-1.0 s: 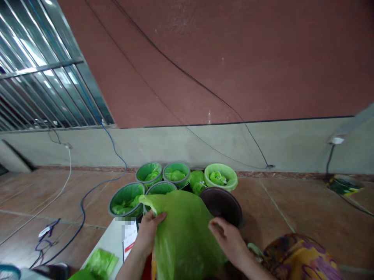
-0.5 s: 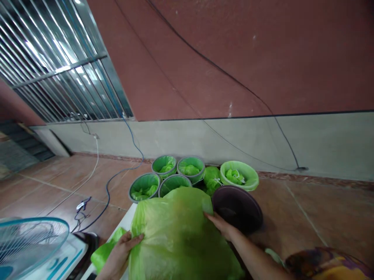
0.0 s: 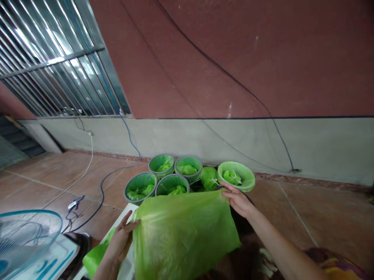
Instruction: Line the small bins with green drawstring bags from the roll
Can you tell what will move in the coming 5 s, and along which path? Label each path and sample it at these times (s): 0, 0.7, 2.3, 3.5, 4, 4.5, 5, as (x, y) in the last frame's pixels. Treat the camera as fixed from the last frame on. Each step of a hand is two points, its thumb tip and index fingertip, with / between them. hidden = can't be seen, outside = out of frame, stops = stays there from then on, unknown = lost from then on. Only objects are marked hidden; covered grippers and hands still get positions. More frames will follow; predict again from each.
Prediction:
green drawstring bag: (184, 232) (209, 197) (201, 250) (208, 225) (205, 205) (206, 206) (234, 201)
dark maroon bin: (243, 222) (243, 222) (243, 222) (243, 222) (243, 222) (243, 222) (235, 211)
left hand: (142, 222)/(135, 209) (154, 187)/(156, 185) (161, 236)/(163, 225) (161, 220)/(163, 215) unknown
right hand: (223, 194)/(219, 183) (268, 175)/(263, 174) (238, 244)/(228, 237) unknown

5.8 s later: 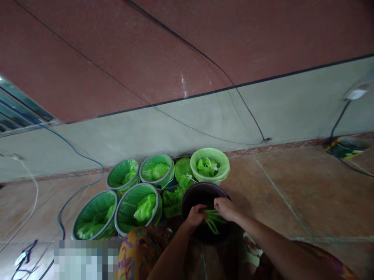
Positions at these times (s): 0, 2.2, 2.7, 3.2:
green drawstring bag: (213, 219) (210, 207) (206, 209) (210, 215)
left hand: (208, 217)/(208, 209) (205, 209)/(205, 217) (192, 209)/(194, 218) (179, 212)/(175, 200)
right hand: (217, 205)/(215, 208) (208, 226)/(202, 222) (216, 204)/(217, 208) (230, 199)/(228, 188)

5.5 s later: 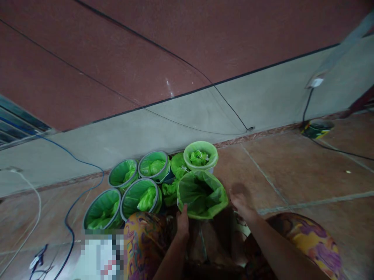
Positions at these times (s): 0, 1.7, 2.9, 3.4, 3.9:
dark maroon bin: (202, 198) (202, 198) (205, 203) (204, 201) (206, 205)

